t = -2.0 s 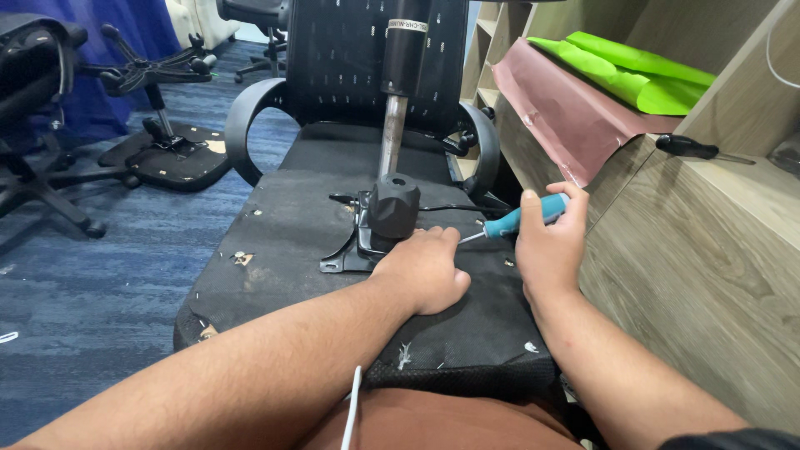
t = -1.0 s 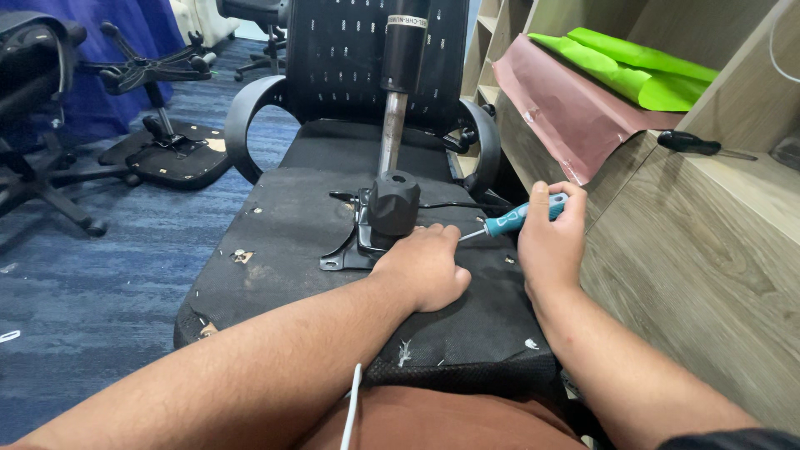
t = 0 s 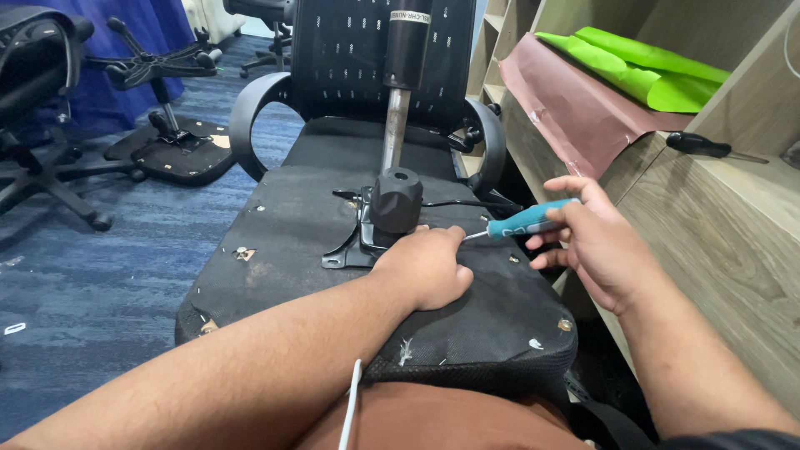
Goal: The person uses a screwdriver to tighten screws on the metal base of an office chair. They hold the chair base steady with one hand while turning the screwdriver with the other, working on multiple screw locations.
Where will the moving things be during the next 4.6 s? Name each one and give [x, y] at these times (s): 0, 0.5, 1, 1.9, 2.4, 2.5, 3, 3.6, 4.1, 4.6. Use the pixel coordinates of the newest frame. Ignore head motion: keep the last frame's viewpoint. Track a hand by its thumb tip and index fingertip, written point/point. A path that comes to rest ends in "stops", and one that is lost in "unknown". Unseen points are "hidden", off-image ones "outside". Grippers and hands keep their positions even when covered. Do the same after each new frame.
right hand: [556, 209]/[547, 193] [556, 212]/[542, 210] [546, 211]/[540, 218] [548, 210]/[539, 209] [545, 187]/[532, 208] [541, 217]/[533, 203] [555, 226]/[554, 196] [537, 190]/[524, 201] [532, 194]/[526, 199] [535, 208]/[540, 180]

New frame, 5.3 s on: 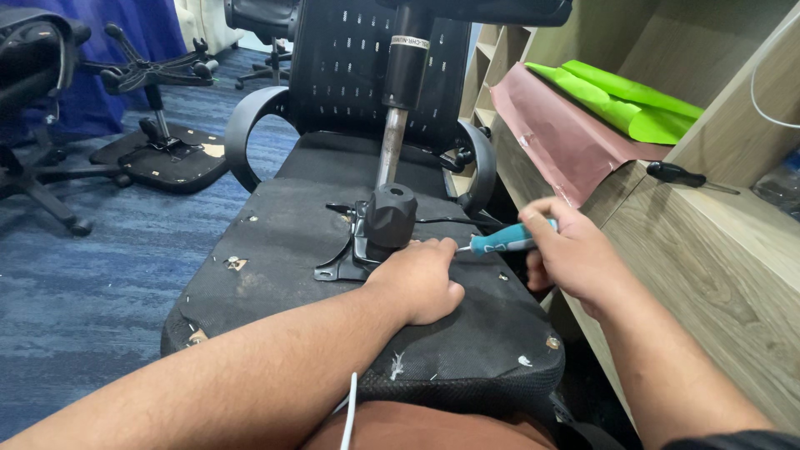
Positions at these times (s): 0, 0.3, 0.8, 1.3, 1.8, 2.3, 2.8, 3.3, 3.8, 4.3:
right hand: [517, 210]/[514, 216] [520, 210]/[520, 215] [523, 213]/[524, 227] [524, 223]/[518, 216] [530, 228]/[525, 207] [539, 227]/[532, 217] [526, 211]/[523, 215] [534, 205]/[520, 214] [528, 207]/[524, 220] [524, 217]/[519, 217]

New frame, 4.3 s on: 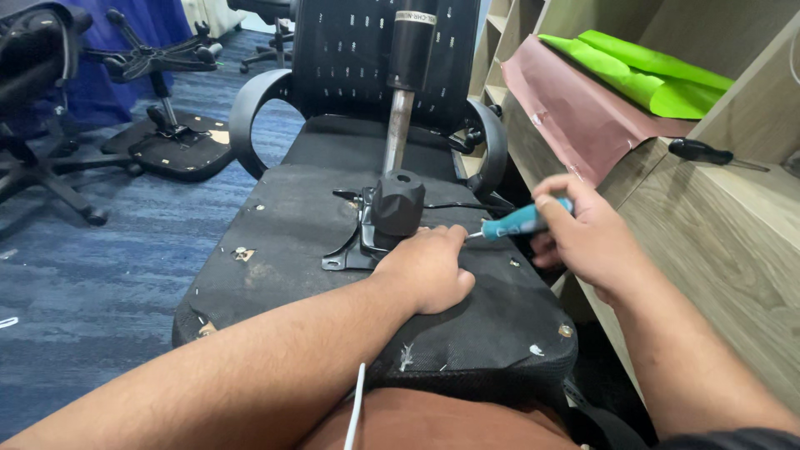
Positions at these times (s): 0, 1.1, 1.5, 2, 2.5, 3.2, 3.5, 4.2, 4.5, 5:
teal-handled screwdriver: [508, 225] [503, 212] [505, 214] [505, 214] [505, 212] [506, 214] [506, 212] [505, 216] [503, 210] [503, 209]
right hand: [538, 200]/[533, 200] [533, 168]/[525, 180] [527, 180]/[532, 182] [529, 185]/[530, 177] [531, 188]/[533, 182] [531, 172]/[527, 180] [543, 188]/[536, 180] [531, 183]/[527, 191] [539, 189]/[535, 172] [528, 194]/[534, 166]

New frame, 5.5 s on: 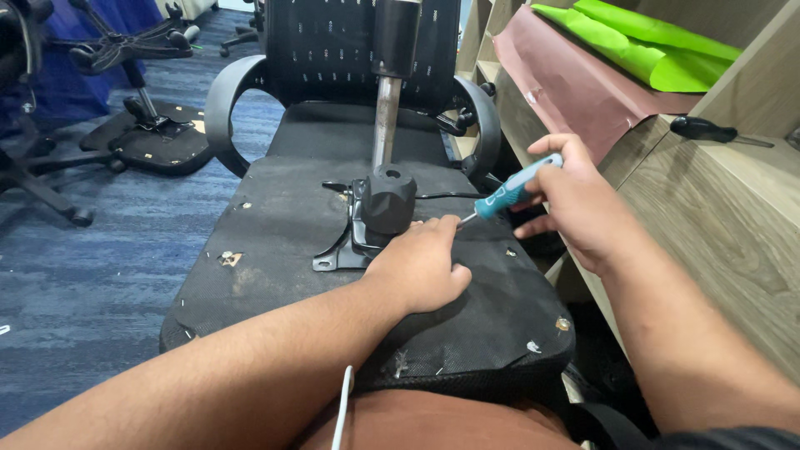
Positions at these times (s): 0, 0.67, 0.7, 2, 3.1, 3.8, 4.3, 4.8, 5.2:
right hand: [532, 173]/[528, 153] [532, 178]/[532, 168] [535, 182]/[535, 164] [540, 178]/[536, 160] [534, 176]/[529, 169] [532, 176]/[533, 182] [531, 171]/[526, 163] [542, 196]/[540, 162] [538, 198]/[538, 162]

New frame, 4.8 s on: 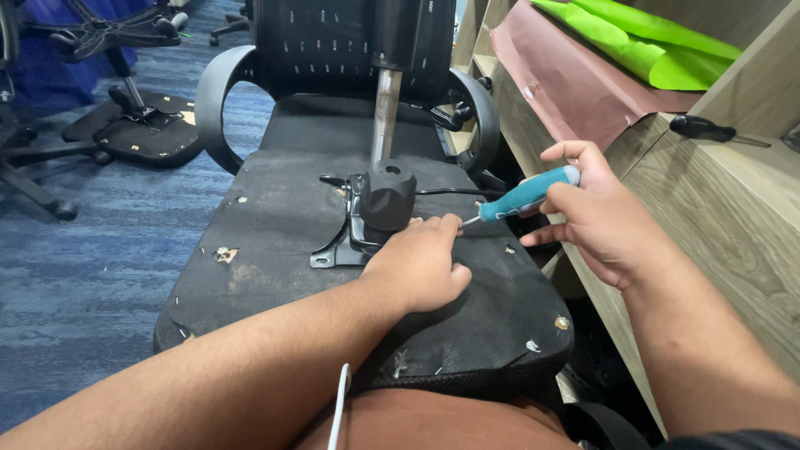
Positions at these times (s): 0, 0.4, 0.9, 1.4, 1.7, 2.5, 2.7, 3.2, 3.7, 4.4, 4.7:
right hand: [547, 194]/[544, 160] [543, 196]/[543, 160] [532, 181]/[532, 175] [532, 184]/[538, 162] [540, 186]/[543, 172] [544, 178]/[539, 160] [531, 176]/[522, 177] [542, 192]/[559, 162] [539, 174]/[538, 167] [545, 195]/[544, 162] [535, 165]/[526, 180]

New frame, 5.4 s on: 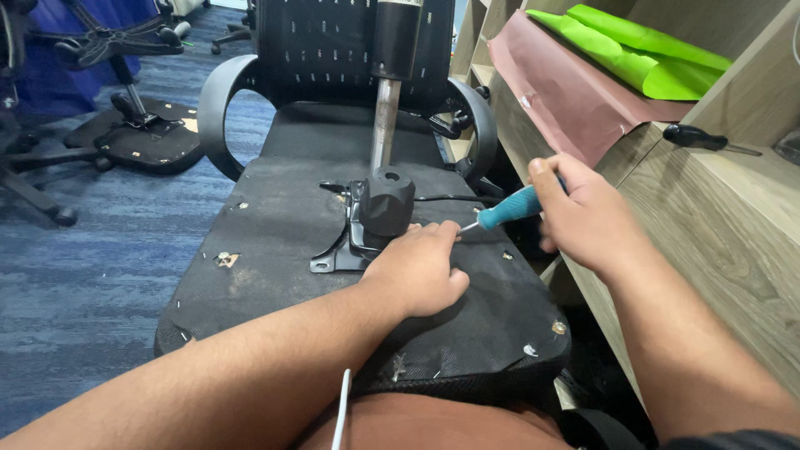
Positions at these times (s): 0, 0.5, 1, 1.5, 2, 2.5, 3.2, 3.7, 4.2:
right hand: [532, 173]/[530, 189] [528, 188]/[523, 182] [539, 198]/[541, 167] [533, 195]/[538, 164] [528, 197]/[540, 177] [526, 193]/[540, 160] [528, 190]/[541, 153] [535, 191]/[535, 184] [527, 189]/[527, 161]

